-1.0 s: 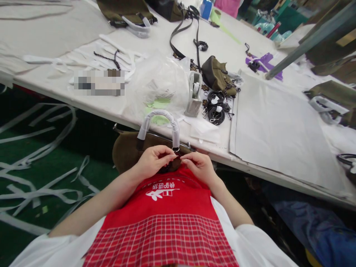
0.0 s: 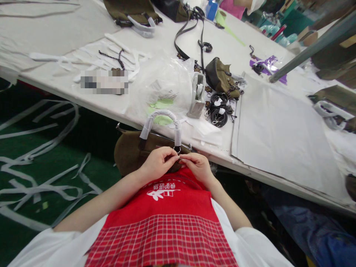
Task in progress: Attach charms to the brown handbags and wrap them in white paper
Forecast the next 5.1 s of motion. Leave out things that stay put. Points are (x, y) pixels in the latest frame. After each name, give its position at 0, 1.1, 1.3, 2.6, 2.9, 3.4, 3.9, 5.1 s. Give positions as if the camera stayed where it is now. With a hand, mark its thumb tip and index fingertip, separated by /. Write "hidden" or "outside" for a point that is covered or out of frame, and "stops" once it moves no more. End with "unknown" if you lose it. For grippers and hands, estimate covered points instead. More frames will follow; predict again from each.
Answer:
brown handbag with white-wrapped handles: (143, 152) (144, 152) (143, 152) (146, 154) (145, 151) (145, 150) (145, 150) (157, 154)
leopard charm with braided cord: (177, 161) (177, 163) (177, 163) (165, 155) (165, 151) hidden hidden (170, 158)
small white paper sheet: (206, 133) (206, 133) (206, 133) (207, 133) (207, 131) (203, 133) (214, 128) (264, 148)
left hand: (178, 157)/(177, 160) (180, 159)/(179, 164) (180, 157)/(179, 163) (169, 156)/(170, 156) (168, 153)/(168, 152) (193, 134)/(197, 131) (193, 125)/(204, 110) (163, 140)/(167, 136)
right hand: (183, 160)/(178, 158) (180, 161)/(181, 163) (180, 160)/(181, 161) (212, 133)/(212, 126) (216, 125)/(212, 125) (211, 133)/(206, 126) (230, 124)/(221, 125) (255, 153)/(250, 148)

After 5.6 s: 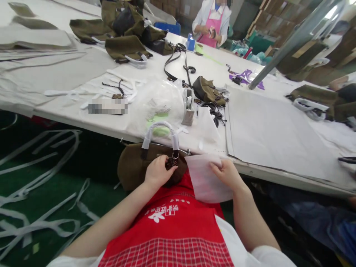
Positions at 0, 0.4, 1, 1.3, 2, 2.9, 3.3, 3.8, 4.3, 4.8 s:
brown handbag with white-wrapped handles: (149, 163) (150, 168) (145, 170) (144, 168) (143, 165) (141, 164) (141, 159) (145, 161) (144, 166) (144, 164)
leopard charm with braided cord: (169, 163) (175, 167) (172, 168) (169, 167) (173, 169) (169, 170) (162, 167) (163, 167) (159, 164) (156, 162)
small white paper sheet: (207, 178) (205, 190) (173, 186) (165, 181) (168, 184) (164, 186) (155, 181) (156, 182) (162, 179) (158, 180)
left hand: (174, 166)/(169, 161) (178, 158)/(171, 164) (166, 167)/(166, 163) (171, 176)/(171, 168) (174, 165)/(175, 162) (172, 166)/(172, 163) (166, 162)/(167, 160) (167, 165)/(166, 163) (164, 165)/(166, 159) (165, 162)/(165, 158)
right hand: (211, 165)/(217, 173) (207, 171)/(204, 174) (177, 161)/(175, 161) (171, 162)/(171, 160) (178, 162)/(175, 163) (173, 166)/(174, 165) (169, 163)/(168, 162) (169, 169)/(171, 171) (159, 160)/(163, 166) (163, 154)/(162, 161)

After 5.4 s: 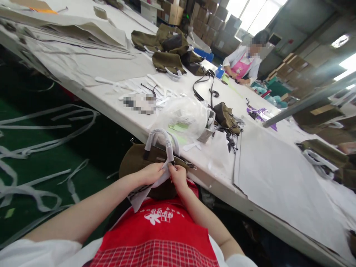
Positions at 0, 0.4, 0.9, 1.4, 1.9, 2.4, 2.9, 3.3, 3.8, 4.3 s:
small white paper sheet: (150, 185) (165, 171) (154, 188) (159, 180) (162, 178) (162, 179) (160, 181) (158, 184) (153, 185) (149, 186)
left hand: (167, 170)/(169, 172) (165, 173)/(168, 170) (169, 170)/(168, 170) (171, 170)/(170, 172) (171, 170)/(169, 173) (173, 170)/(171, 172) (173, 170)/(171, 172) (172, 169)/(169, 172) (170, 168)/(171, 172) (157, 177)/(159, 177)
right hand: (169, 164)/(170, 173) (169, 165)/(170, 172) (171, 164)/(172, 171) (189, 150)/(187, 158) (210, 126)/(209, 131) (209, 135)/(207, 139) (205, 137)/(206, 141) (170, 166)/(174, 171) (169, 168)/(171, 173) (155, 175)/(158, 179)

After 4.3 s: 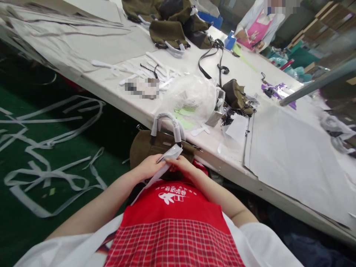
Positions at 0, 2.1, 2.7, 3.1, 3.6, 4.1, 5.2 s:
small white paper sheet: (160, 169) (165, 159) (165, 160) (163, 164) (161, 167) (162, 166) (154, 166)
left hand: (167, 161)/(168, 161) (165, 159)/(164, 165) (168, 160)/(165, 164) (168, 160)/(165, 164) (167, 161)/(165, 163) (168, 162)/(166, 164) (143, 179)/(151, 173)
right hand: (165, 160)/(167, 163) (220, 108)/(217, 112) (218, 115)/(216, 118) (194, 135)/(194, 138) (166, 159)/(172, 164) (166, 156)/(168, 160) (152, 166)/(152, 171)

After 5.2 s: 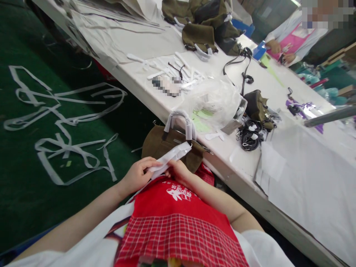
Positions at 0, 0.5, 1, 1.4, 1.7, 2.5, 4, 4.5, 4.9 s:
brown handbag with white-wrapped handles: (170, 150) (169, 151) (169, 152) (170, 152) (171, 150) (169, 149) (199, 148) (199, 162) (194, 165)
small white paper sheet: (167, 161) (169, 164) (168, 163) (169, 163) (171, 162) (171, 160) hidden (205, 174) (200, 175)
left hand: (155, 170)/(163, 166) (160, 170)/(160, 174) (161, 168)/(161, 171) (162, 171)/(162, 172) (164, 174)/(164, 172) (166, 172)/(167, 169) unknown
right hand: (164, 160)/(163, 165) (198, 142)/(196, 147) (241, 116)/(237, 119) (238, 125)/(236, 128) (222, 133)/(222, 136) (165, 167)/(171, 178) (208, 175)/(205, 157) (240, 170)/(234, 162) (228, 176)/(231, 159)

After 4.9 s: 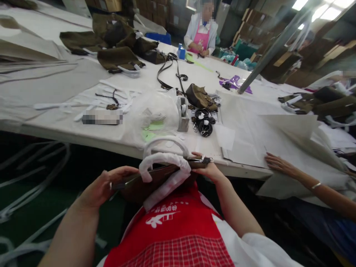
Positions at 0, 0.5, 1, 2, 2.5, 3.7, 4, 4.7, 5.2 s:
brown handbag with white-wrapped handles: (157, 184) (163, 180) (155, 187) (154, 197) (163, 195) (153, 194) (154, 192) (158, 185) (160, 184)
small white paper sheet: (167, 189) (160, 196) hidden hidden hidden hidden hidden hidden hidden
left hand: (124, 172)/(138, 170) (142, 193)/(148, 183) (140, 198)/(143, 187) (136, 179)/(134, 175) (149, 179)/(148, 175) (137, 177)/(141, 171) (136, 180)/(143, 171) stops
right hand: (194, 173)/(192, 154) (203, 161)/(200, 154) (169, 184)/(167, 175) (142, 198)/(137, 202) (145, 200)/(146, 207) (150, 203)/(150, 200) (151, 152)/(153, 157) (154, 125)/(155, 126) (151, 129)/(155, 129)

